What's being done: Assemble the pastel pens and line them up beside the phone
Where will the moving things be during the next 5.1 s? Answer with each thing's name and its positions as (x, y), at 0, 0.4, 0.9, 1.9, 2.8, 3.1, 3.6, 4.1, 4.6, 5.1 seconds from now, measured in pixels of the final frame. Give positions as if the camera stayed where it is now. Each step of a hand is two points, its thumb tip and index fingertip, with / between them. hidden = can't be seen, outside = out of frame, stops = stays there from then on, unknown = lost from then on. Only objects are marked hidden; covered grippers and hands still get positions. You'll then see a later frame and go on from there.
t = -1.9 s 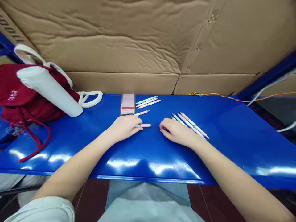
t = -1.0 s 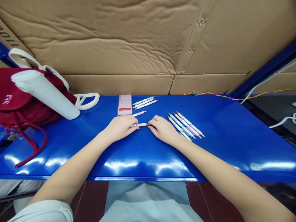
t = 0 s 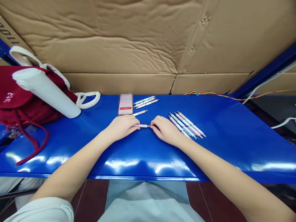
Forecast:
pink and white pen: (139, 126) (140, 126) (141, 126) (142, 125) (143, 127) (143, 126) (143, 126) (143, 125) (144, 126) (176, 134)
left hand: (139, 127)/(139, 126) (140, 126)/(140, 126) (142, 127)/(142, 126) (143, 126)/(143, 126) (144, 128)/(144, 127) (143, 127)/(144, 127) (144, 127)/(143, 126) (143, 127)/(143, 127) (145, 128)/(143, 127) (136, 118)/(135, 115)
right hand: (152, 126)/(151, 128) (151, 128)/(151, 129) (153, 128)/(153, 128) (153, 126)/(152, 130) (152, 128)/(152, 131) (152, 129)/(152, 126) (152, 128)/(151, 127) (152, 126)/(151, 127) (153, 126)/(153, 130) (169, 115)/(173, 118)

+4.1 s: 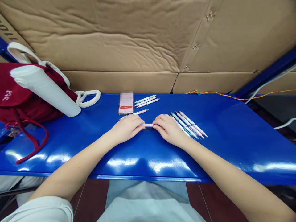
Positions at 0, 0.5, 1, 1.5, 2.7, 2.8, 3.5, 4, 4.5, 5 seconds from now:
pink and white pen: (144, 125) (145, 126) (177, 134) hidden (189, 131) stops
pink and white pen: (136, 113) (136, 113) (136, 114) (139, 118) (143, 121) (143, 120) (143, 121) (142, 122) (140, 121) (135, 121)
small metal pen tip: hidden hidden hidden (150, 116) (152, 122) (152, 120) (152, 122) (152, 123) (151, 123) (155, 121)
left hand: (144, 127)/(144, 127) (146, 127)/(144, 127) (136, 118)/(136, 115) (138, 118)/(137, 118) (142, 124)/(143, 124) (141, 123)/(142, 122) (142, 123)/(142, 123) (141, 124)/(142, 123) (141, 124)/(142, 122) (138, 123)/(137, 122)
right hand: (153, 126)/(152, 127) (154, 125)/(154, 129) (170, 114)/(174, 118) (163, 118)/(165, 115) (152, 124)/(151, 125) (152, 124)/(150, 122) (152, 124)/(152, 123) (153, 123)/(152, 126) (152, 124)/(151, 125) (157, 122)/(156, 122)

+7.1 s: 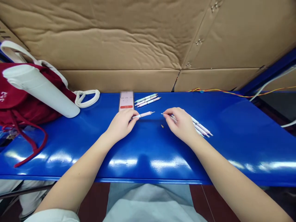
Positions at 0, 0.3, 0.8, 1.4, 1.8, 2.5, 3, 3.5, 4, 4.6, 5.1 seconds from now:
pink and white pen: (139, 116) (141, 118) (141, 119) (142, 120) (140, 117) (139, 116) (135, 114) (141, 120) (143, 122) stops
small metal pen tip: (162, 126) (162, 126) (162, 126) (162, 126) (162, 127) hidden hidden (157, 117) (156, 121) stops
left hand: (138, 118)/(139, 117) (140, 120)/(141, 119) (141, 120)/(141, 120) (141, 121)/(143, 121) (138, 119)/(139, 119) (137, 118)/(138, 118) (133, 116)/(134, 114) (140, 121)/(141, 120) (141, 123)/(143, 123) stops
right hand: (166, 115)/(163, 116) (164, 117)/(161, 118) (163, 118)/(160, 119) (161, 119)/(158, 114) (163, 126)/(163, 128) (159, 123)/(156, 117) (154, 123)/(148, 123) (158, 118)/(157, 116) (156, 120)/(156, 123) (155, 123)/(155, 125) (154, 125)/(154, 124)

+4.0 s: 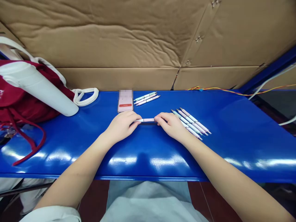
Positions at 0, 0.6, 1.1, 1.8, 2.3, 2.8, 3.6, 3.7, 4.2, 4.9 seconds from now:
pink and white pen: (142, 120) (142, 121) (142, 122) (149, 129) (178, 121) (203, 114) (201, 112) stops
pink and white pen: (148, 101) (148, 101) (148, 101) (148, 101) (148, 101) (148, 101) (147, 114) (148, 117) (152, 117) (149, 118)
left hand: (140, 121)/(142, 121) (140, 122)/(142, 121) (140, 122)/(142, 122) (150, 133)/(151, 130) (147, 130)/(149, 127) (145, 128)/(147, 125) (144, 122)/(146, 113) (148, 121)/(149, 114) (151, 119)/(151, 115) (148, 118)/(148, 117)
right hand: (155, 118)/(155, 122) (154, 121)/(154, 123) (153, 123)/(153, 123) (158, 114)/(159, 119) (164, 114)/(167, 112) (168, 109)/(171, 107) (155, 114)/(154, 114) (153, 118)/(152, 117) (160, 117)/(158, 119) (157, 119)/(157, 117)

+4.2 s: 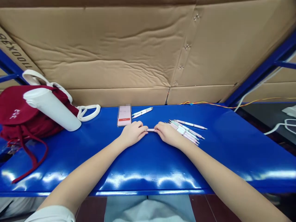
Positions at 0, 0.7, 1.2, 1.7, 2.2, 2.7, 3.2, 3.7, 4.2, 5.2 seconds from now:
pink and white pen: (148, 130) (145, 131) (144, 131) (144, 131) (141, 131) (126, 129) (126, 129) (126, 129) (138, 132) (141, 132)
small metal pen tip: hidden (154, 130) (152, 130) (153, 131) (157, 129) (151, 134) (150, 134) (151, 136) (153, 136) (157, 137)
left hand: (146, 132)/(147, 129) (143, 131)/(144, 130) (143, 131)/(143, 130) (144, 131)/(144, 130) (142, 131)/(142, 130) (148, 137)/(147, 133) (148, 135)/(147, 136) (148, 138)/(147, 137) (139, 133)/(140, 132) (141, 133)/(142, 132)
right hand: (155, 130)/(153, 131) (152, 132)/(152, 129) (153, 131)/(152, 132) (153, 132)/(152, 131) (159, 129)/(157, 130) (152, 134)/(151, 133) (151, 135)/(149, 135) (153, 136)/(151, 136) (149, 141)/(148, 140) (156, 130)/(155, 132)

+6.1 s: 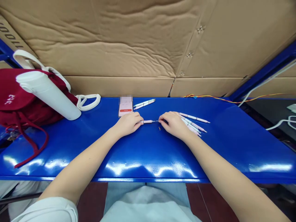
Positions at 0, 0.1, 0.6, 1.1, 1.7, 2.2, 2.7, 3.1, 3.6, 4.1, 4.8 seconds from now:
pink and white pen: (143, 122) (143, 122) (144, 122) (149, 107) (153, 106) (150, 107) (153, 107) (151, 104) (149, 105) stops
small metal pen tip: (160, 128) (160, 128) (160, 128) (160, 128) (160, 128) (159, 116) (168, 106) (161, 104) (158, 105) stops
left hand: (142, 122)/(143, 122) (142, 123)/(143, 123) (144, 123)/(144, 122) (147, 107)/(146, 108) (152, 107)/(152, 106) (149, 107)/(149, 107) (152, 107)/(151, 107) (149, 105)/(149, 104) stops
right hand: (161, 120)/(159, 122) (160, 121)/(159, 123) (156, 120)/(155, 122) (157, 108)/(155, 108) (169, 103)/(166, 99) (161, 116)/(159, 117) (169, 106)/(166, 107) (164, 101)/(164, 101) (157, 103)/(159, 103) (156, 106)/(157, 104) (156, 103)/(157, 107)

